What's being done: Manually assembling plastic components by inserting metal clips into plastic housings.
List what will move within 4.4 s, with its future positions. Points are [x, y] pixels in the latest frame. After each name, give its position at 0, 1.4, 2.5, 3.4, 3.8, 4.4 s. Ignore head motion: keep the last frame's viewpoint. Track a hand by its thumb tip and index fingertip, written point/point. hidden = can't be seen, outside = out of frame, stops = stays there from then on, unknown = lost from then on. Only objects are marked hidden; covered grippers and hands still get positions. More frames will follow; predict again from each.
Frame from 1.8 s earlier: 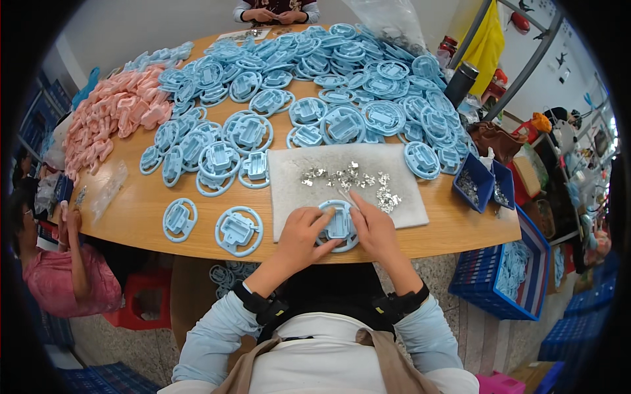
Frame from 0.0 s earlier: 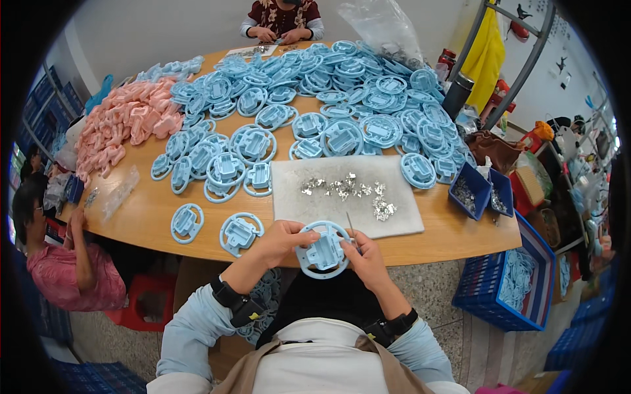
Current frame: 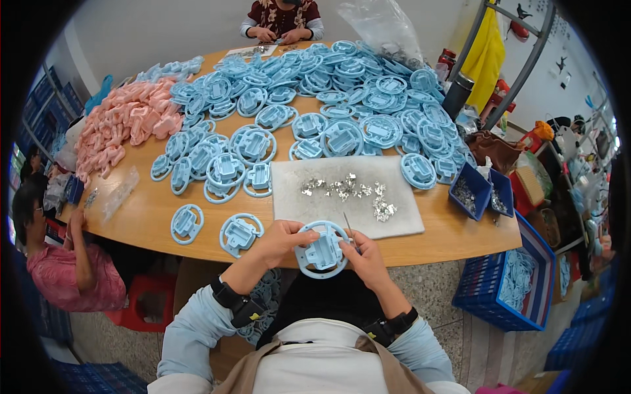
light blue plastic wheel-shaped housing: [322, 249] [322, 234] [320, 236] [270, 284] hidden hidden
light blue plastic wheel-shaped housing: [242, 234] [242, 234] [242, 234] [242, 234] [240, 252] [259, 245]
small blue-handled screwdriver: [351, 232] [336, 213] [332, 215] [285, 262] [295, 226] [307, 187]
left hand: [316, 234]/[317, 236] [323, 234]/[316, 208] [326, 252]/[319, 216] [261, 273]/[269, 268] [234, 277]/[239, 270] [257, 252]/[254, 234]
right hand: [343, 239]/[339, 233] [328, 218]/[327, 212] [329, 224]/[330, 210] [274, 272]/[270, 251] [249, 253]/[248, 242] [308, 193]/[315, 195]

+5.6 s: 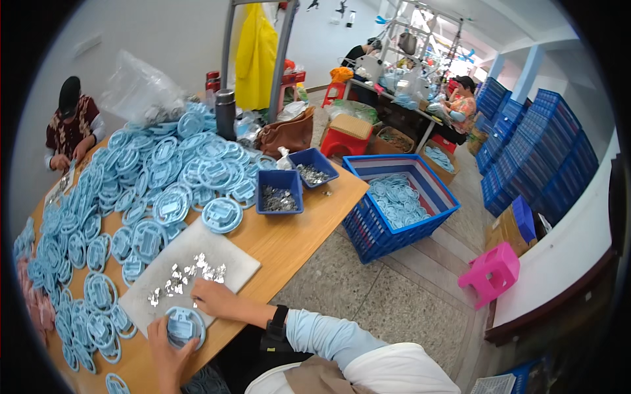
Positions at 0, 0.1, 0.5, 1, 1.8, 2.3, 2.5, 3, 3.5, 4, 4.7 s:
light blue plastic wheel-shaped housing: [183, 328] [182, 331] [189, 330] [191, 328] [190, 330] [192, 327] [193, 327] [192, 325] [190, 325] [197, 342] [176, 331]
small blue-handled screwdriver: hidden hidden [195, 300] [183, 303] [190, 310] [189, 306] [186, 305] [195, 303] [204, 301] [190, 308] [203, 256]
left hand: [195, 342]/[169, 319] [194, 342]/[169, 321] [202, 341]/[168, 306] [204, 337]/[173, 311] [205, 337]/[180, 316] [206, 337]/[180, 316] [207, 336]/[181, 315] [208, 333]/[177, 311] [207, 334]/[178, 312] [189, 338]/[188, 329] [175, 334]/[180, 328]
right hand: [198, 302]/[198, 299] [196, 304]/[194, 299] [199, 310]/[189, 301] [186, 313]/[177, 305] [192, 317]/[185, 310] [193, 313]/[188, 308] [190, 312]/[187, 308] [212, 322]/[196, 313] [194, 313]/[192, 296] [197, 329]/[193, 321] [206, 266]/[207, 262]

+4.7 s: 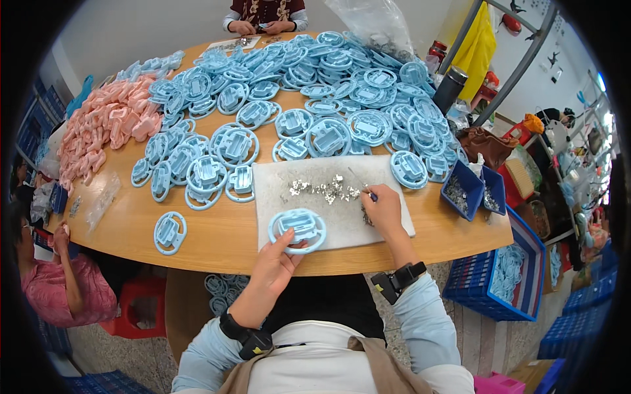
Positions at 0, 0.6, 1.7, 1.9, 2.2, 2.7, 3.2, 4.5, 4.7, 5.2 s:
light blue plastic wheel-shaped housing: [297, 230] [313, 251] [307, 241] [307, 241] [311, 239] [313, 237] [313, 237] [307, 259] [302, 255] [303, 241]
small blue-handled screwdriver: [365, 187] [364, 187] [298, 226] [299, 230] hidden hidden hidden [339, 236] [336, 236] [326, 195]
left hand: [292, 232]/[298, 229] [306, 263]/[321, 270] [311, 254]/[303, 221] stops
right hand: [361, 197]/[363, 194] [358, 199]/[362, 199] [312, 231]/[308, 226] [313, 234]/[310, 228] [326, 245]/[323, 223] [326, 256]/[317, 234] [318, 254]/[311, 232] [327, 247]/[323, 240] [329, 245]/[325, 237] [333, 201]/[333, 198]

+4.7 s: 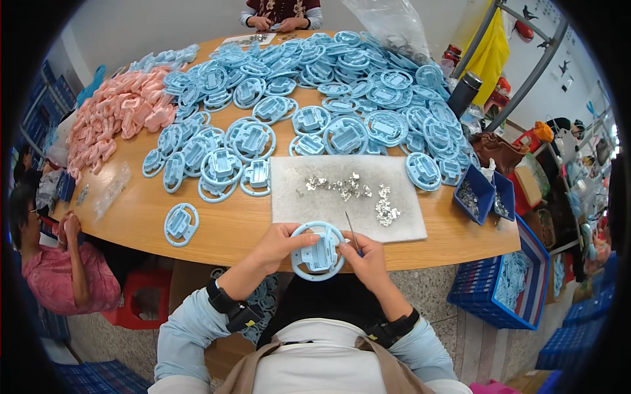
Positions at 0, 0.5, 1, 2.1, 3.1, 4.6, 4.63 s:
light blue plastic wheel-shaped housing: [317, 251] [318, 237] [320, 237] [320, 239] hidden hidden hidden
light blue plastic wheel-shaped housing: [180, 225] [180, 225] [180, 225] [180, 225] [179, 226] [291, 240] [293, 240]
small blue-handled screwdriver: [352, 233] [343, 192] [351, 199] [333, 210] [294, 264] [328, 211] [328, 210]
left hand: [317, 237]/[319, 238] [314, 217]/[308, 204] [329, 214]/[329, 209] [325, 258]/[315, 220] [180, 240]/[174, 223] [290, 256]/[293, 220] [292, 256]/[295, 220]
right hand: [344, 242]/[341, 234] [349, 198]/[349, 196] [337, 211]/[340, 208] [324, 228]/[325, 210] [288, 268]/[284, 257] [332, 218]/[330, 212] [332, 219]/[331, 213]

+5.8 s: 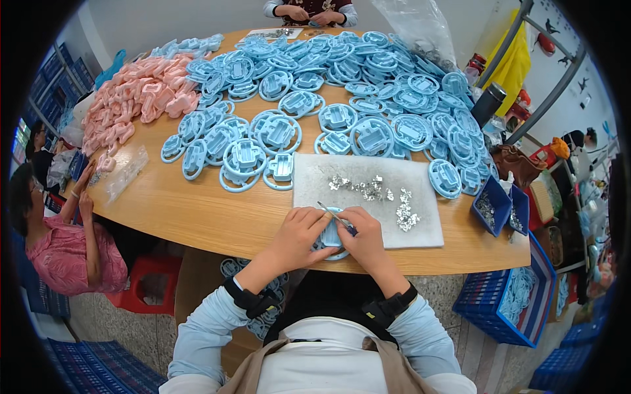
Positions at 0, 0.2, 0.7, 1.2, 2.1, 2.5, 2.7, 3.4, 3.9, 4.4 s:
light blue plastic wheel-shaped housing: [330, 234] [331, 234] [331, 234] [333, 233] [340, 242] [335, 255] [337, 259] [329, 225] [334, 238] [333, 235]
small blue-handled screwdriver: [338, 219] [338, 219] [338, 209] [344, 214] [358, 223] [360, 224] [361, 229] [404, 193] [363, 215] [360, 219]
left hand: [332, 249]/[330, 215] [332, 249]/[330, 217] [333, 249]/[332, 216] [336, 249]/[331, 213] [345, 259]/[339, 220] [333, 244]/[337, 235] [333, 253]/[336, 253] [328, 251]/[337, 250] [334, 254]/[336, 215] [329, 249]/[336, 211]
right hand: [341, 223]/[339, 215] [340, 225]/[339, 216] [339, 220]/[339, 214] [346, 248]/[342, 226] [347, 231]/[352, 212] [346, 248]/[347, 225] [346, 254]/[347, 231] [403, 200]/[403, 195] [369, 222]/[371, 216] [371, 227]/[368, 222]

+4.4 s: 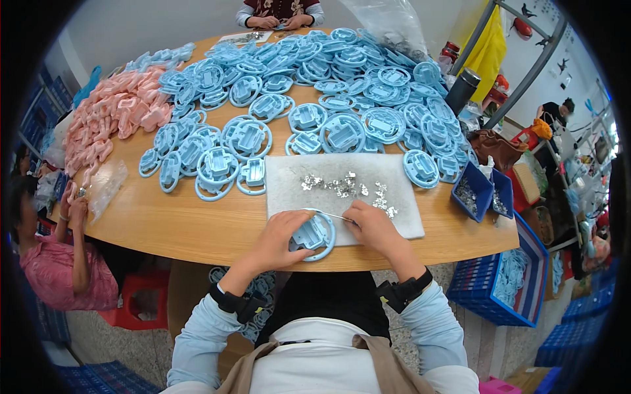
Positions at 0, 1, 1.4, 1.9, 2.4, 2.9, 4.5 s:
small blue-handled screwdriver: [337, 217] [314, 218] [311, 220] [309, 219] [314, 213] [305, 223] [344, 199]
right hand: [349, 223]/[345, 219] [314, 224]/[315, 219] [317, 226]/[315, 219] [318, 227]/[316, 221] [319, 223]/[319, 216] [319, 228]/[317, 224] [345, 205]/[347, 203]

